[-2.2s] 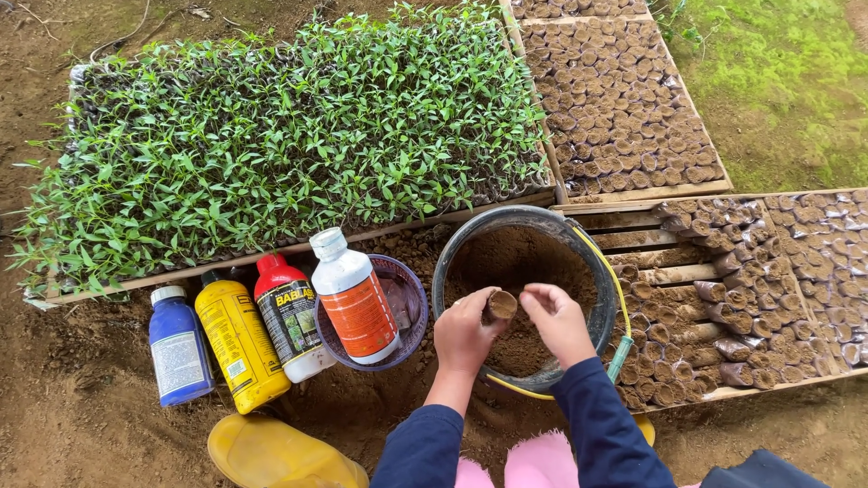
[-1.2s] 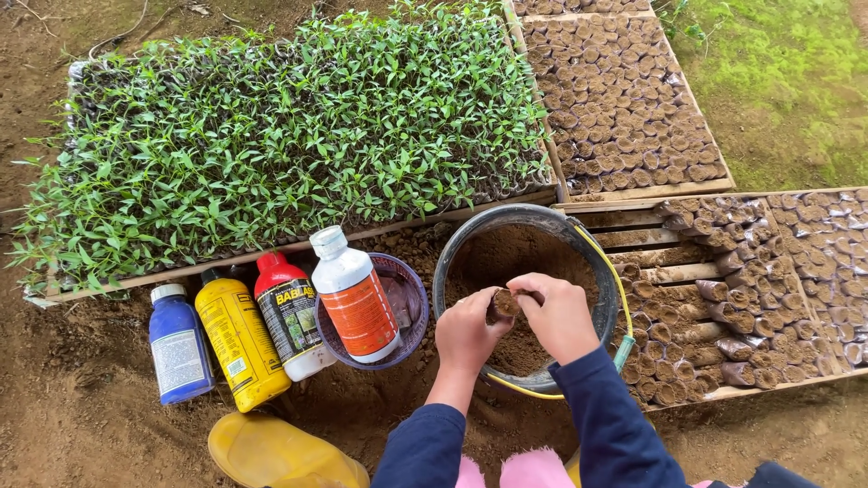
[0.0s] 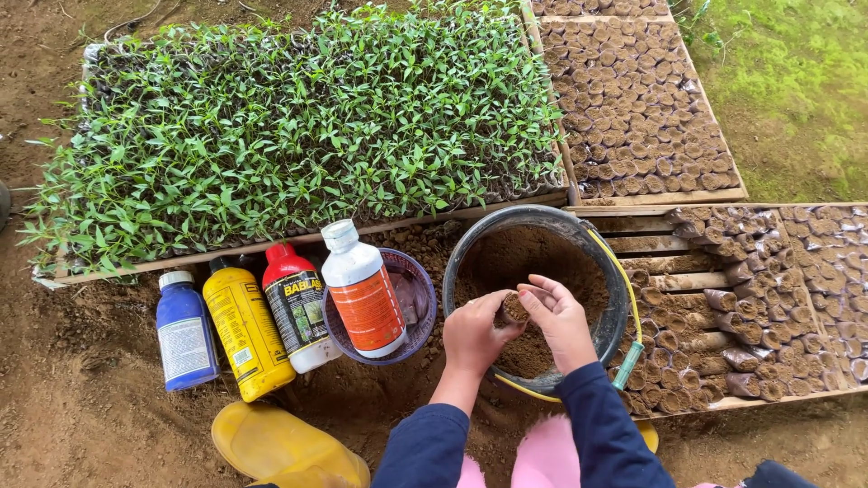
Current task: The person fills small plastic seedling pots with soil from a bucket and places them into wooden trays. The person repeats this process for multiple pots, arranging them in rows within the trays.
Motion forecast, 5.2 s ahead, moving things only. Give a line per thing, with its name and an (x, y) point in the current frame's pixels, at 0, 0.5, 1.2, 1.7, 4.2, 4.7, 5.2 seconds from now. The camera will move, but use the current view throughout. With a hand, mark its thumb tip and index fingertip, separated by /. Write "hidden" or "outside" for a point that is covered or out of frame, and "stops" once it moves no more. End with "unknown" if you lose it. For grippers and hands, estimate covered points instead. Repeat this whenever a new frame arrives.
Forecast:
small plastic seedling pot: (511, 309) (510, 311) (510, 310) (509, 311) (649, 299) (643, 302) (673, 291)
right hand: (520, 293)/(530, 278) (510, 295)/(521, 275) (501, 307)/(512, 288) (516, 297)/(513, 292) (644, 293)/(642, 287) (637, 299)/(641, 293) (666, 278)/(673, 281)

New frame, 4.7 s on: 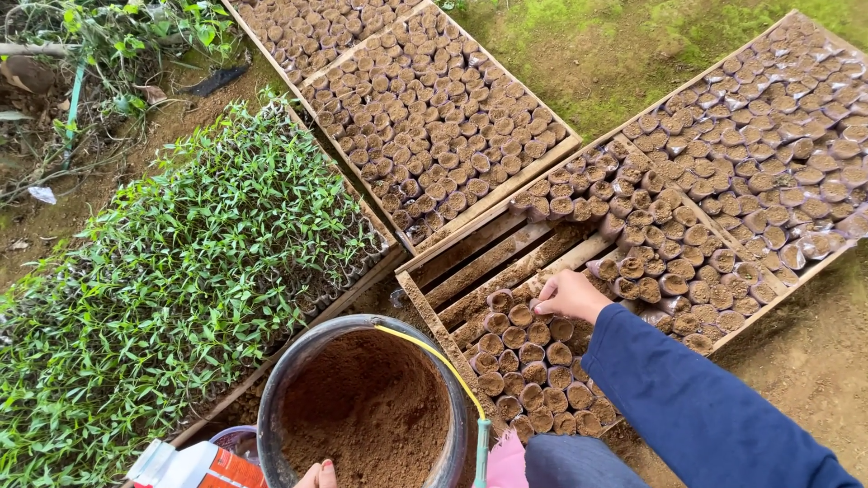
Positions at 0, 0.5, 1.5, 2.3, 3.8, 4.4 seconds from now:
small plastic seedling pot: hidden hidden hidden hidden outside (338, 483)
right hand: (534, 313)/(539, 300) (527, 298)/(538, 294) outside/(300, 472) outside/(336, 454) outside/(319, 480) (346, 485)/(332, 476)

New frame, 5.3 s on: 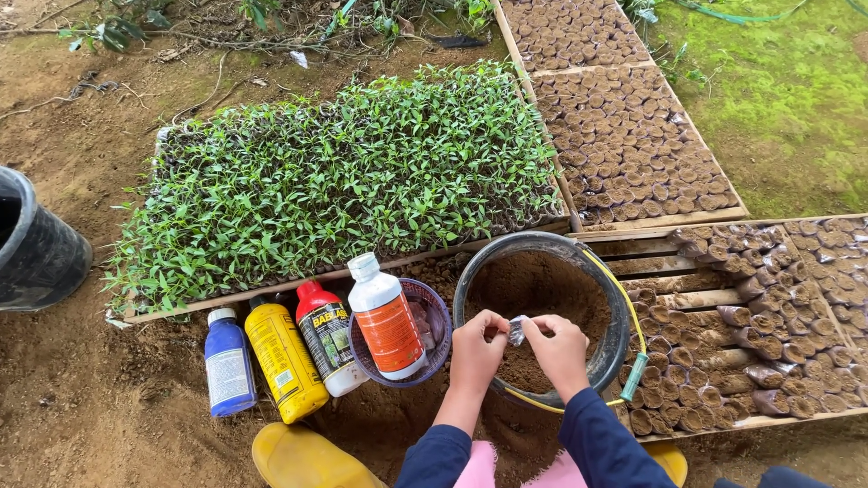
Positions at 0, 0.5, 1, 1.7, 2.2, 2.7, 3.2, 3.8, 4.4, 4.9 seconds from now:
small plastic seedling pot: (517, 331) (504, 311) (515, 323) (513, 329) (510, 323) (508, 322) (512, 328) stops
left hand: (505, 329)/(506, 328) (498, 319)/(501, 311) (508, 329)/(515, 322) (509, 338)/(517, 322) (503, 330)/(511, 310) (501, 327)/(508, 311) (505, 334)/(512, 315) stops
right hand: (523, 322)/(525, 325) (508, 341)/(501, 330) (527, 359)/(521, 344) (523, 342)/(517, 322) (525, 310)/(518, 298) (522, 372)/(518, 366) (525, 340)/(518, 320) (527, 346)/(519, 336) (529, 352)/(520, 338) (525, 337)/(522, 317)

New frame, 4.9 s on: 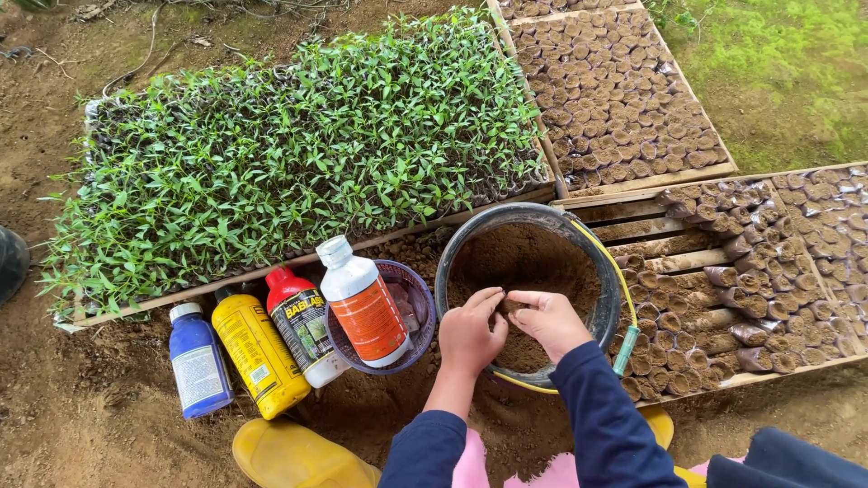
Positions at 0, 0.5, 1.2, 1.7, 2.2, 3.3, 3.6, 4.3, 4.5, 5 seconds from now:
left hand: (495, 317)/(502, 297) (500, 318)/(507, 300) (507, 329)/(505, 277) (514, 312)/(510, 292) (506, 308)/(502, 287) (508, 317)/(511, 298) (509, 315)/(510, 295) (508, 312)/(507, 296) (508, 314)/(504, 296) (507, 302)/(504, 284)
right hand: (513, 317)/(509, 295) (508, 309)/(516, 297) (526, 303)/(518, 292) (536, 294)/(519, 283) (480, 342)/(475, 326) (509, 316)/(510, 302) (525, 312)/(526, 305) (530, 287)/(520, 276) (524, 298)/(525, 293) (524, 313)/(517, 304)

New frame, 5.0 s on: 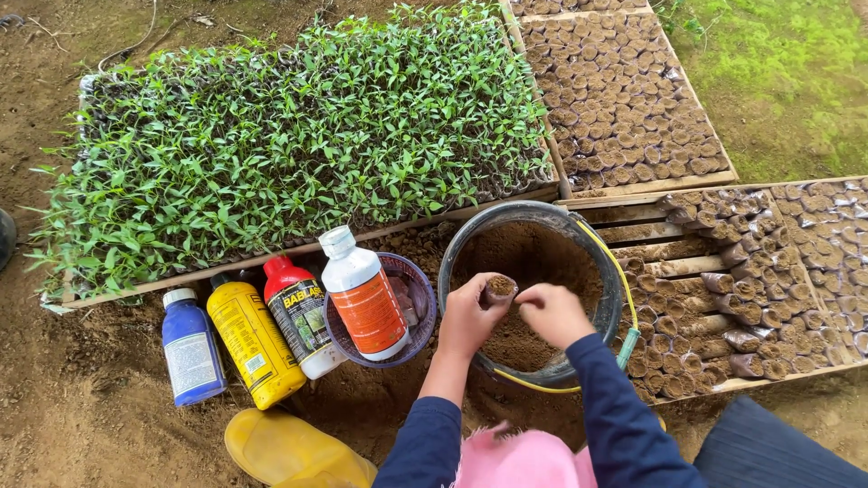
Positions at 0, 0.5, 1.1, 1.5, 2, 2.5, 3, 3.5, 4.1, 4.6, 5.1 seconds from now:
left hand: (509, 298)/(506, 280) (512, 297)/(503, 281) (512, 308)/(512, 289) (512, 308)/(510, 291) (515, 300)/(511, 287) (515, 300)/(506, 280) (517, 310)/(511, 284) (513, 313)/(511, 288) (512, 317)/(513, 288) (514, 312)/(512, 284) (513, 304)/(505, 278)
right hand: (524, 309)/(518, 301) (508, 354)/(502, 351) (530, 292)/(517, 280) (527, 290)/(514, 278) (510, 297)/(513, 273) (491, 340)/(490, 332) (528, 327)/(524, 317) (525, 296)/(514, 283) (525, 297)/(524, 291) (546, 297)/(523, 295) (496, 321)/(490, 313)

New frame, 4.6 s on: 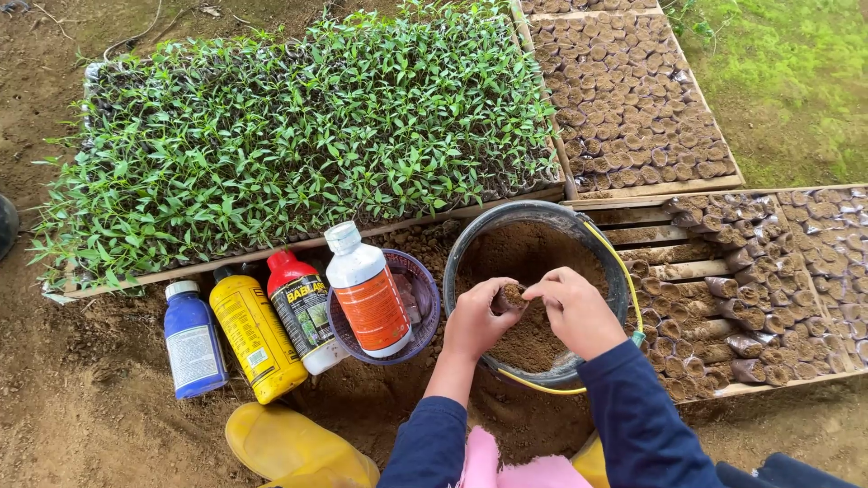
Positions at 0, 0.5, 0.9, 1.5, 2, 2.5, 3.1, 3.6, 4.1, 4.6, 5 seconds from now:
right hand: (551, 296)/(529, 293) (499, 318)/(494, 311) (526, 346)/(518, 342) (531, 291)/(517, 283) (524, 283)/(528, 265) (514, 281)/(520, 271) (511, 281)/(515, 273) (503, 283)/(507, 274) (505, 289)/(506, 274) stops

